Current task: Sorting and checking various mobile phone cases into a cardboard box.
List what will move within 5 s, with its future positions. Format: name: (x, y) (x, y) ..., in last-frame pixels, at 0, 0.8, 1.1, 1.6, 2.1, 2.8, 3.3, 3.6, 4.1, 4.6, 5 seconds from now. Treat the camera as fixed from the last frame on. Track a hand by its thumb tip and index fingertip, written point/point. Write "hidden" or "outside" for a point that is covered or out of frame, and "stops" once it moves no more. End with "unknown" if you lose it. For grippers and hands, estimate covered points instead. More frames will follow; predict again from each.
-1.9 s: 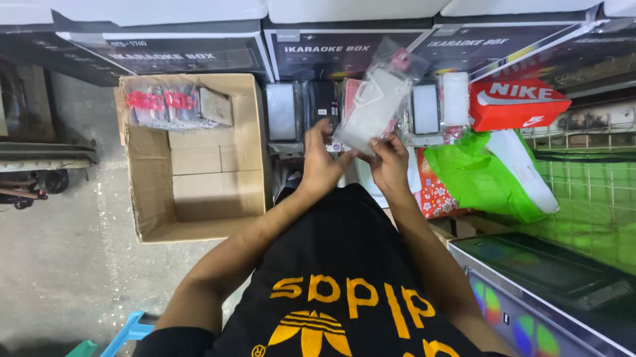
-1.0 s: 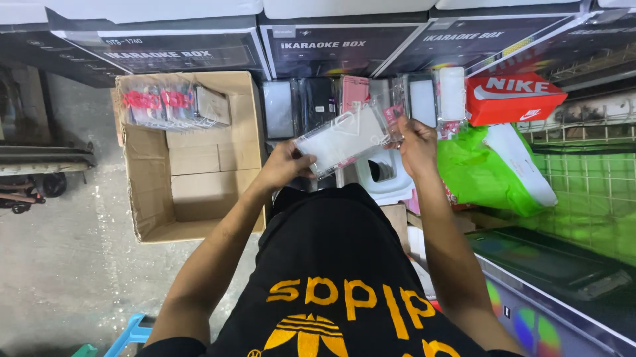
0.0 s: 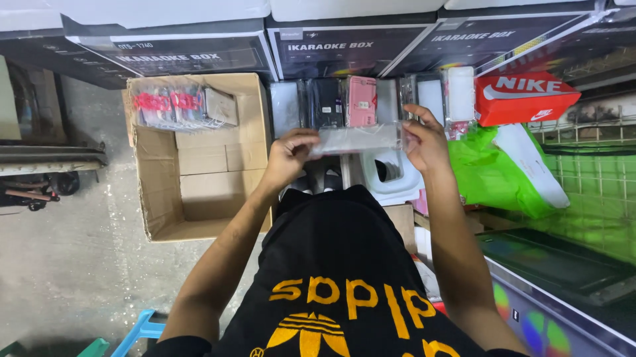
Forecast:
packaged clear phone case with black ring: (355, 140) (367, 108) (371, 126) (369, 132) (373, 110) (348, 138) (352, 138) (342, 144) (345, 144) (340, 150) (345, 148)
left hand: (311, 148)/(319, 140) (334, 139)/(336, 140) (338, 151)/(340, 151) (333, 158)/(335, 158) (341, 150)/(342, 152) (324, 118)/(326, 119) (320, 103)/(327, 109) (334, 105)/(329, 101) (320, 92)/(327, 100) (346, 114)/(345, 105) (357, 90)/(358, 82)
right hand: (406, 124)/(406, 107) (349, 152)/(355, 138) (390, 119)/(393, 111) (423, 101)/(413, 104) (361, 151)/(357, 147) (354, 171)/(351, 169) (356, 174)/(356, 173) (350, 177)/(355, 175) (355, 175)/(361, 174) (356, 177)/(358, 171) (360, 175)/(363, 172)

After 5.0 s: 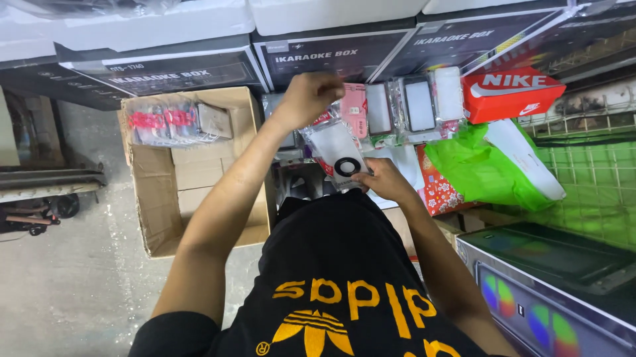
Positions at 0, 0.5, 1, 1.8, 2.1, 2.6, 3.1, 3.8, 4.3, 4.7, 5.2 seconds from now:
packaged clear phone case with black ring: (336, 151) (354, 113) (344, 115) (349, 133) (348, 131) (350, 138) (348, 137) (341, 115) (329, 138) (330, 143) (334, 142)
left hand: (341, 94)/(341, 86) (341, 155)/(342, 149) (332, 154)/(334, 150) (331, 170)/(333, 163) (329, 169)/(330, 163) (330, 172)/(330, 167) (329, 170)/(330, 164) (329, 157)/(330, 150) (315, 117)/(312, 117) (310, 112)/(312, 118) (305, 117)/(311, 120)
right hand: (352, 176)/(355, 173) (350, 151)/(349, 147) (361, 139)/(356, 139) (381, 106)/(379, 105) (385, 101)/(382, 107) (372, 101)/(380, 88) (368, 107)/(376, 85) (347, 153)/(347, 147) (340, 169)/(343, 168) (342, 172)/(345, 170) (344, 173)/(345, 170)

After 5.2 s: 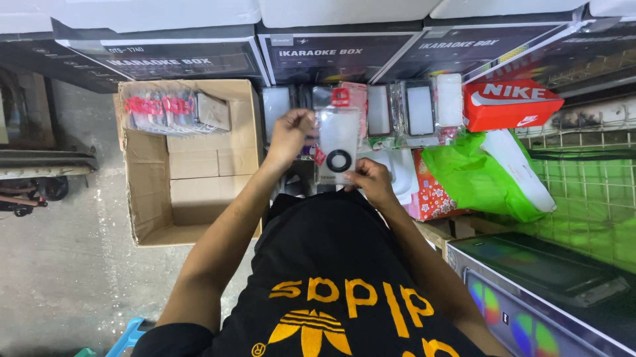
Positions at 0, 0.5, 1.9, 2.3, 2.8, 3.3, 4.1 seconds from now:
packaged clear phone case with black ring: (337, 142) (327, 119) (186, 146) (197, 130) (189, 130) (190, 125) (210, 114)
left hand: (311, 114)/(316, 117) (342, 162)/(338, 156) (188, 162)/(189, 165) (187, 150)/(184, 143) (182, 145)/(184, 147) (182, 139)/(184, 144) (219, 140)/(218, 144)
right hand: (345, 174)/(346, 171) (338, 159)/(346, 153) (192, 146)/(183, 127) (195, 131)/(191, 117) (187, 127)/(185, 122) (180, 113)/(183, 113) (319, 131)/(316, 124)

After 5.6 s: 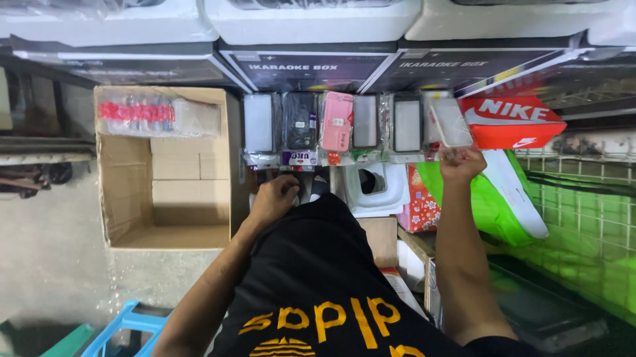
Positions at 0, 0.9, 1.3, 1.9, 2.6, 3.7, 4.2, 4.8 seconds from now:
packaged cream phone case with purple flowers: (450, 123) (342, 163) (325, 116) (319, 119) (315, 132) (308, 129) (311, 142) (325, 148)
left hand: (298, 187)/(297, 180) (293, 169)/(303, 143) (287, 140)/(287, 131) (292, 161)/(288, 142) (280, 168)/(289, 155) (303, 159)/(321, 151) (302, 159)/(316, 164) (285, 154)/(310, 160)
right hand: (469, 147)/(467, 143) (378, 148)/(358, 142) (323, 161)/(316, 148) (300, 163)/(311, 143) (316, 165)/(311, 159) (263, 192)/(268, 187) (276, 178)/(306, 149) (312, 147)/(318, 138)

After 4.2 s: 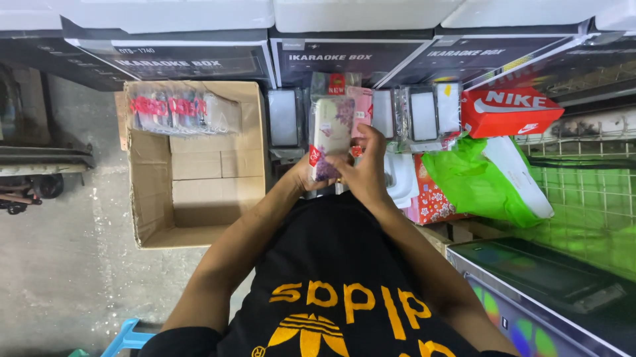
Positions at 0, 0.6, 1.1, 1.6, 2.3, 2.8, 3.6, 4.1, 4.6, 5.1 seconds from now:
packaged cream phone case with purple flowers: (332, 135) (343, 141) (343, 131) (338, 130) (350, 147) (354, 129) (346, 133) (336, 149) (333, 158) (336, 160)
left hand: (337, 145)/(349, 150) (322, 140)/(344, 146) (328, 162)/(331, 152) (324, 160)/(328, 150) (331, 171)/(337, 162) (338, 159)/(342, 149) (325, 139)/(330, 141) (324, 112)/(319, 107) (329, 115)/(322, 104) (321, 91)/(319, 89)
right hand: (327, 157)/(358, 127) (354, 130)/(357, 122) (345, 158)/(345, 146) (355, 150)/(349, 153) (373, 131)/(374, 131) (351, 162)/(350, 151) (356, 158)/(353, 150) (350, 170)/(345, 160) (351, 175)/(347, 166) (352, 179)/(349, 165)

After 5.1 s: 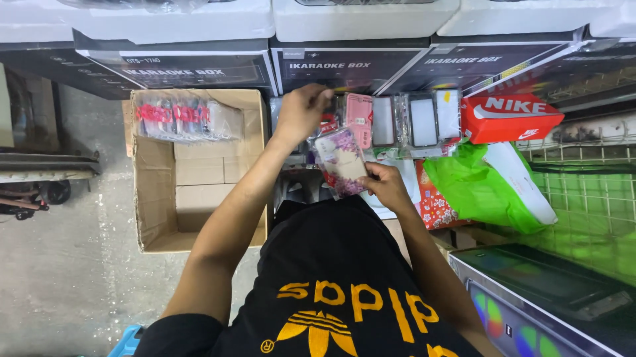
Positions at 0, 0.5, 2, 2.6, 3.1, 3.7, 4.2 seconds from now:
packaged cream phone case with purple flowers: (342, 162) (357, 138) (248, 140) (213, 133) (219, 120) (221, 113) (223, 110)
left hand: (330, 93)/(328, 91) (339, 170)/(338, 160) (260, 158)/(256, 151) (215, 145)/(211, 141) (219, 134)/(212, 128) (228, 139)/(214, 128) (237, 133)/(230, 126)
right hand: (358, 180)/(354, 167) (367, 161)/(364, 151) (271, 137)/(262, 114) (230, 124)/(224, 110) (239, 115)/(237, 116) (239, 109)/(233, 111) (237, 118)/(237, 117)

